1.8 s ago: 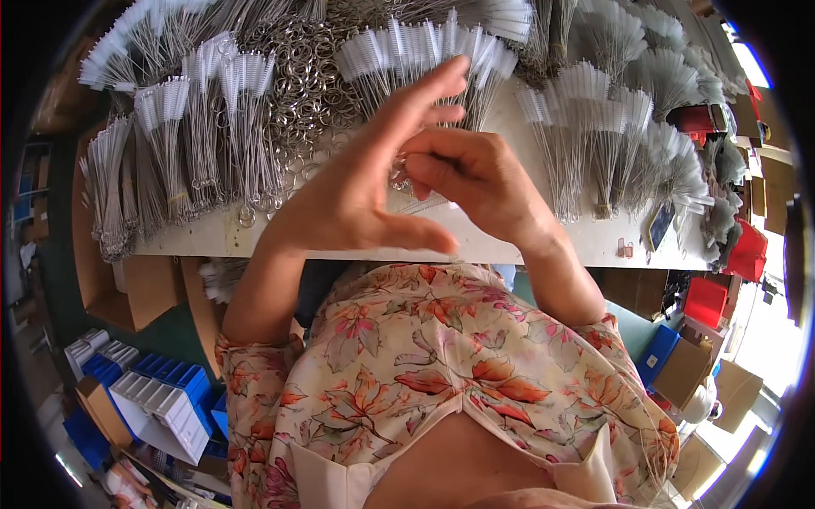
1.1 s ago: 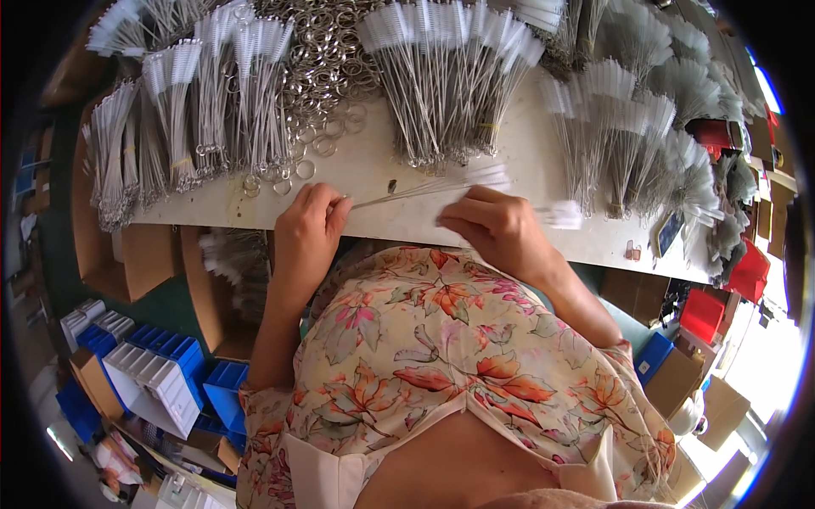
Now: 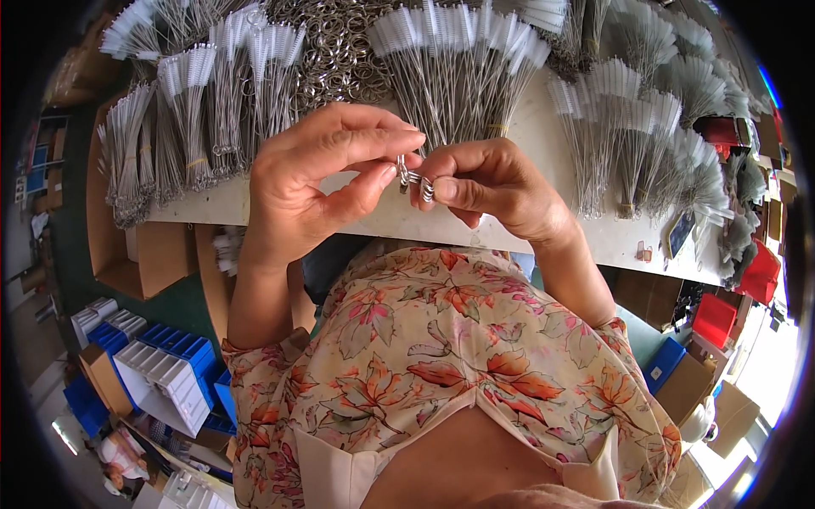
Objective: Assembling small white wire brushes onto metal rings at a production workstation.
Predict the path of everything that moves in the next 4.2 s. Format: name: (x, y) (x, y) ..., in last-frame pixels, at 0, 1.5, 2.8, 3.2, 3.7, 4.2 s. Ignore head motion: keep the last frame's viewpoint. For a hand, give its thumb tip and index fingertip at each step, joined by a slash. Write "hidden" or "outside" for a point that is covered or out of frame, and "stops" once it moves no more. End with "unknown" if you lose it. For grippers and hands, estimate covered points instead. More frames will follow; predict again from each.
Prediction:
metal ring with white wire brushes: (404, 173) (423, 158) (287, 194) (178, 298) (232, 274) hidden
bunch of white wire brushes: (427, 190) (433, 176) (289, 199) (182, 306) (232, 274) hidden
left hand: (376, 167)/(410, 140) (372, 137)/(406, 82) (245, 135)/(281, 120) (124, 252)/(149, 227) (268, 248)/(265, 249) (208, 258)/(221, 218)
right hand: (433, 182)/(425, 199) (436, 148)/(432, 135) (322, 170)/(316, 157) (297, 195)/(288, 179) (351, 211)/(347, 205) (355, 181)/(349, 173)

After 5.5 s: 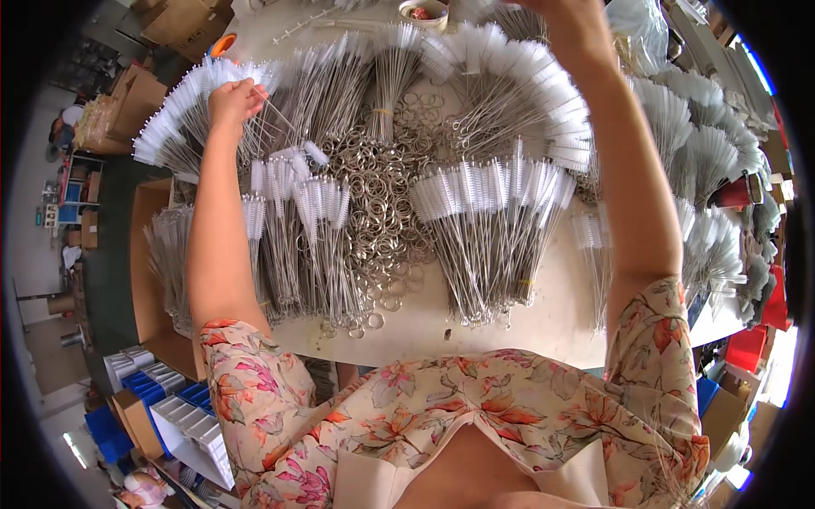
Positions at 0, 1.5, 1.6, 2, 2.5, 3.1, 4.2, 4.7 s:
bunch of white wire brushes: (283, 122) (428, 137) (413, 185) (411, 193) (472, 162) (572, 310) (601, 321) (618, 323)
left hand: (251, 78)/(254, 85) (421, 186)/(432, 169) (408, 228)/(423, 218) (413, 237)/(435, 243) (517, 260)/(531, 239) (516, 342)/(522, 337) (400, 177)/(389, 173) (413, 274)/(411, 263)
right hand: outside (614, 71)/(614, 73) (675, 70)/(667, 71) (662, 119)/(664, 118) (616, 205)/(591, 212) (597, 297)/(577, 298) (531, 321)/(531, 321) (543, 331)/(539, 327)

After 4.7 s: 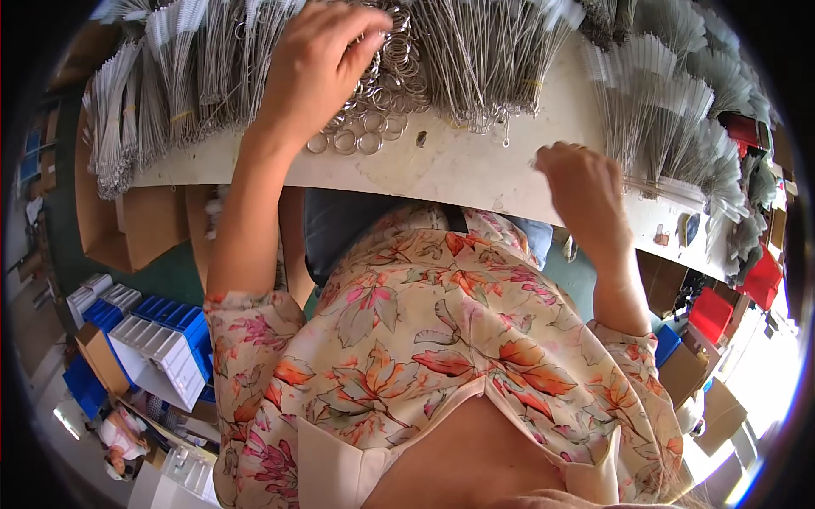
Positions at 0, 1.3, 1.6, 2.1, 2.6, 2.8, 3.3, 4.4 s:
bunch of white wire brushes: (637, 186) (580, 132) (469, 150) (379, 161) (372, 100) (514, 138) (483, 143) (483, 143)
metal split ring: hidden (408, 110) (387, 116) (379, 115) (362, 86) (403, 136) (402, 165) (402, 165)
left hand: (380, 41)/(379, 28) (397, 103)/(414, 75) (367, 91)/(375, 72) (375, 127)/(378, 73) (349, 99)/(359, 43) (304, 49)/(304, 23) (268, 45)/(261, 43) (145, 97)/(142, 110)
right hand: (552, 165)/(546, 162) (432, 141)/(429, 129) (409, 175)/(406, 157) (408, 158)/(403, 143) (393, 110)/(390, 109) (422, 139)/(421, 135) (453, 10)/(474, 3) (609, 90)/(612, 89)

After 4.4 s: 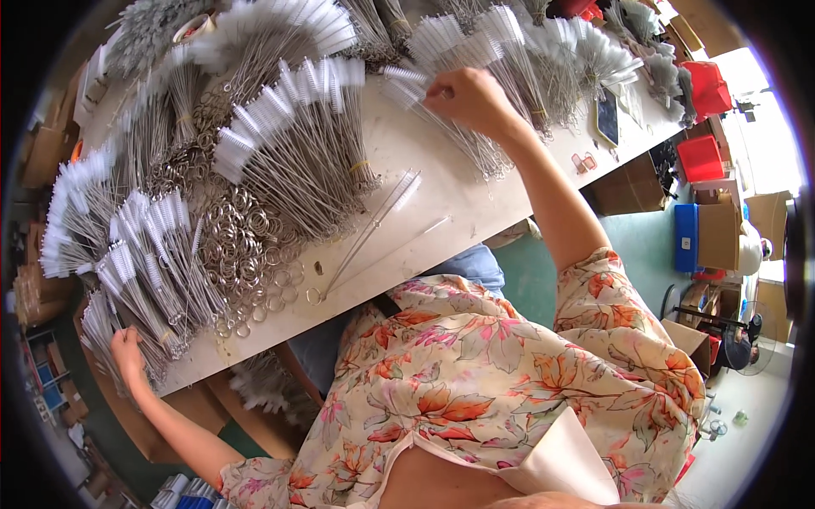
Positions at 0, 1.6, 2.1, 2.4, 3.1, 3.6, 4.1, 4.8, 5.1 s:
bunch of white wire brushes: (374, 229) (374, 229) (374, 229) (374, 229) (374, 229) (374, 229) (296, 283) (288, 296) (310, 308)
metal split ring: (313, 296) (313, 296) (313, 296) (313, 296) (313, 296) (313, 296) (281, 298) (262, 324) (250, 319)
bunch of white wire brushes: hidden (85, 326) (264, 141) (288, 283) (345, 265) (517, 205) (376, 255) (290, 335) (264, 308)
left hand: (131, 327)/(134, 337) (105, 332)/(108, 324) (288, 199)/(277, 180) (262, 224)/(252, 211) (356, 308)/(328, 260) (293, 301)/(285, 303) (270, 309)/(270, 297) (257, 329)/(250, 312) (247, 332)/(219, 303)
right hand: (428, 101)/(434, 95) (535, 6)/outside (269, 170)/(243, 154) (331, 161)/(310, 184) (348, 258)/(347, 262) (442, 236)/(440, 232) (307, 316)/(305, 309) (290, 331)/(293, 328) (268, 317)/(270, 320)

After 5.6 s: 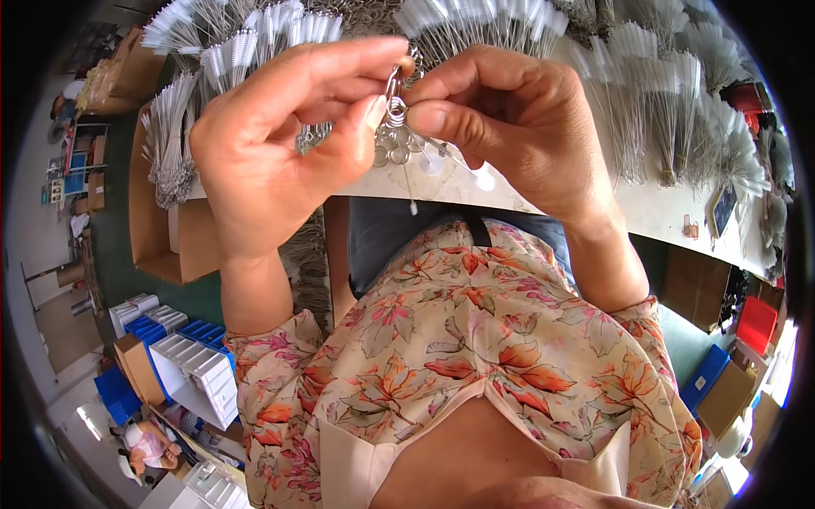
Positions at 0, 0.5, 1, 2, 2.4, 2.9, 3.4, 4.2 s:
bunch of white wire brushes: (414, 146) (388, 135) (338, 174) (326, 218) hidden hidden hidden hidden
metal split ring: (392, 87) (372, 107) (253, 157) hidden hidden hidden hidden hidden
bunch of white wire brushes: (427, 140) (380, 144) (297, 219) (316, 224) hidden hidden hidden hidden
bunch of white wire brushes: hidden hidden hidden hidden hidden hidden (235, 7) outside
left hand: (358, 95)/(379, 46) (343, 96)/(355, 86) (224, 154)/(253, 138) (325, 246)/(323, 239) (219, 156)/(238, 135) (272, 1)/(258, 1) outside outside
right hand: (417, 118)/(413, 105) (402, 112)/(395, 107) (301, 174)/(302, 164) (367, 213)/(363, 208) (379, 147)/(373, 143) outside outside outside

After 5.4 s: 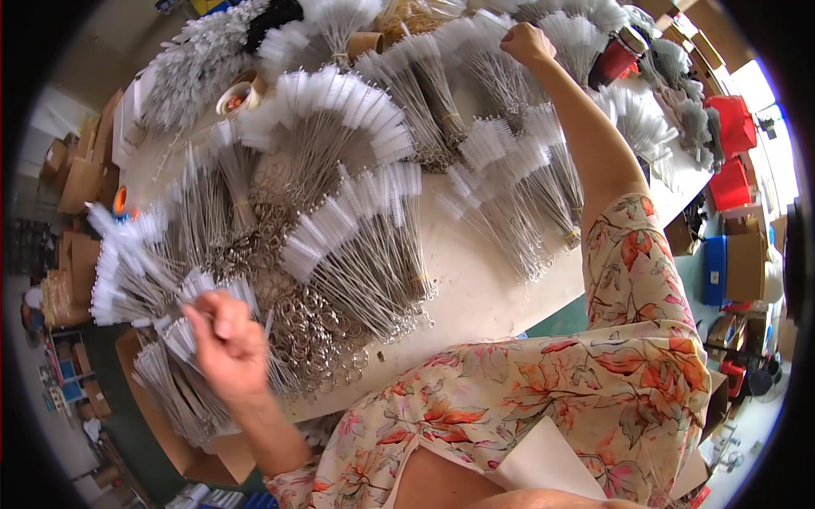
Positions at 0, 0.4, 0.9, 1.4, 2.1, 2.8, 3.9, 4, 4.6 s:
bunch of white wire brushes: (153, 267) (323, 327) (354, 243) (458, 322) (495, 321) (396, 385) (338, 411) (337, 405) (340, 385)
metal split ring: hidden hidden hidden hidden hidden (345, 380) (333, 404) (331, 401) (330, 384)
left hand: (189, 305)/(216, 296) (351, 365)/(371, 360) (368, 282)/(365, 276) (423, 343)/(422, 337) (396, 378)/(388, 378) (335, 381)/(344, 371) (338, 408)/(321, 401) (333, 404)/(319, 395) (325, 388)/(322, 370)
right hand: (505, 45)/(505, 41) outside (356, 278)/(344, 258) (439, 286)/(433, 295) (447, 350)/(451, 349) (368, 397)/(361, 398) (343, 413)/(343, 407) (342, 407)/(342, 397) (346, 393)/(349, 389)

